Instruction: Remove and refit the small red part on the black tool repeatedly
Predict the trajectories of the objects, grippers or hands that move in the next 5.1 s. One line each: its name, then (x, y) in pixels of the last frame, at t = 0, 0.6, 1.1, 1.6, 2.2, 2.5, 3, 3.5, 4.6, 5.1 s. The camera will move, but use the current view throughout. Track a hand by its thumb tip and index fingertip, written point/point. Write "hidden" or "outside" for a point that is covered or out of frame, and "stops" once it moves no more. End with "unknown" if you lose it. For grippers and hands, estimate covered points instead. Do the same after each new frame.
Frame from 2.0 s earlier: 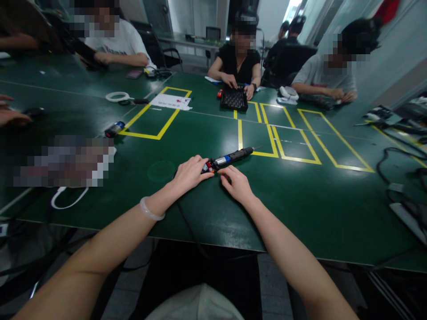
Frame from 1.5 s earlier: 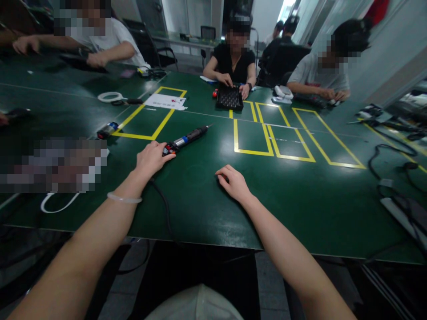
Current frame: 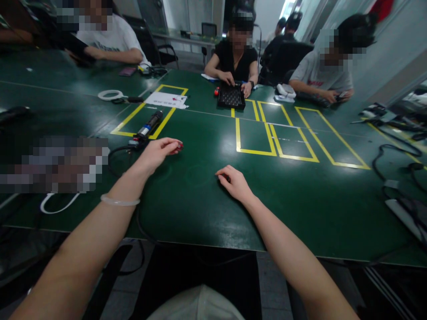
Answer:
black electric screwdriver with blue band: (147, 129) (147, 129) (147, 129) (147, 129) (147, 129) (147, 129) (147, 130) (171, 137) (222, 163) (223, 162)
small red switch part: (179, 146) (215, 171) (218, 175) (216, 173) (216, 175) (215, 175) (214, 177) (213, 176) (215, 175) (214, 169)
left hand: (178, 144)/(180, 144) (213, 174)/(212, 172) (215, 177)/(219, 170) (215, 175)/(215, 172) (216, 175)/(214, 176) (194, 153)/(193, 149) (151, 145)/(136, 146) (171, 154)/(161, 148) (212, 180)/(211, 167) (218, 179)/(212, 167)

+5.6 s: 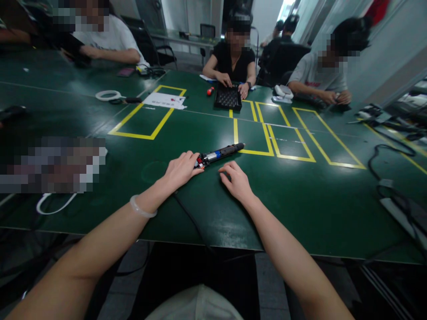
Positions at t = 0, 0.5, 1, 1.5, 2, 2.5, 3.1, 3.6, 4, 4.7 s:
black electric screwdriver with blue band: (213, 156) (163, 133) (146, 130) (144, 130) (144, 130) (144, 130) (144, 130) (144, 130) (145, 132) (187, 142)
small red switch part: (200, 161) (149, 142) (157, 143) (165, 143) (175, 144) (212, 176) stops
left hand: (203, 170)/(200, 158) (159, 149)/(146, 144) (145, 146)/(135, 139) (138, 141)/(128, 134) (173, 140)/(177, 140) (215, 171)/(217, 170) (214, 176)/(214, 173) (174, 146)/(167, 136) (148, 150)/(131, 148) (185, 162)/(176, 152)
right hand: (222, 174)/(218, 173) (221, 176)/(218, 173) (221, 177)/(218, 174) (220, 177)/(217, 175) (218, 177)/(215, 175) (211, 181)/(213, 176) (215, 174)/(217, 173) stops

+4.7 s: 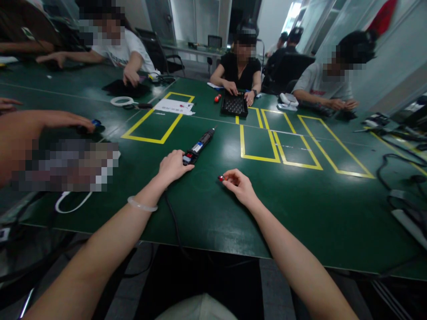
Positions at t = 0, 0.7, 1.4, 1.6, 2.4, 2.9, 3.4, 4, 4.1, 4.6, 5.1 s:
black electric screwdriver with blue band: (197, 148) (228, 167) (231, 168) (230, 166) (164, 140) (156, 137) stops
small red switch part: (221, 179) (221, 181) (218, 173) (215, 171) (150, 151) hidden hidden (217, 175) (219, 180) (218, 179) (220, 183)
left hand: (193, 166)/(184, 156) (216, 186)/(214, 173) (222, 183)/(217, 171) (218, 181)/(215, 167) (160, 155)/(146, 149) (152, 153)/(142, 144) (151, 146)/(145, 145) (219, 174)/(217, 172) (221, 177)/(219, 176) (220, 183)/(221, 179) (219, 186)/(218, 184)

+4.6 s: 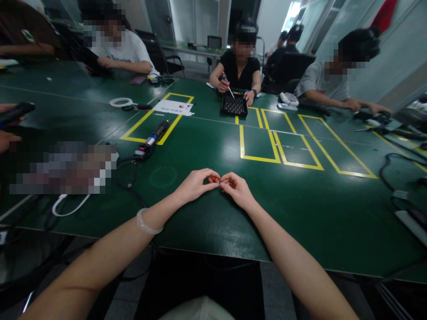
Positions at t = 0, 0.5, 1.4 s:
left hand: (219, 185)/(220, 180) (218, 188)/(217, 186) (156, 151)/(140, 142)

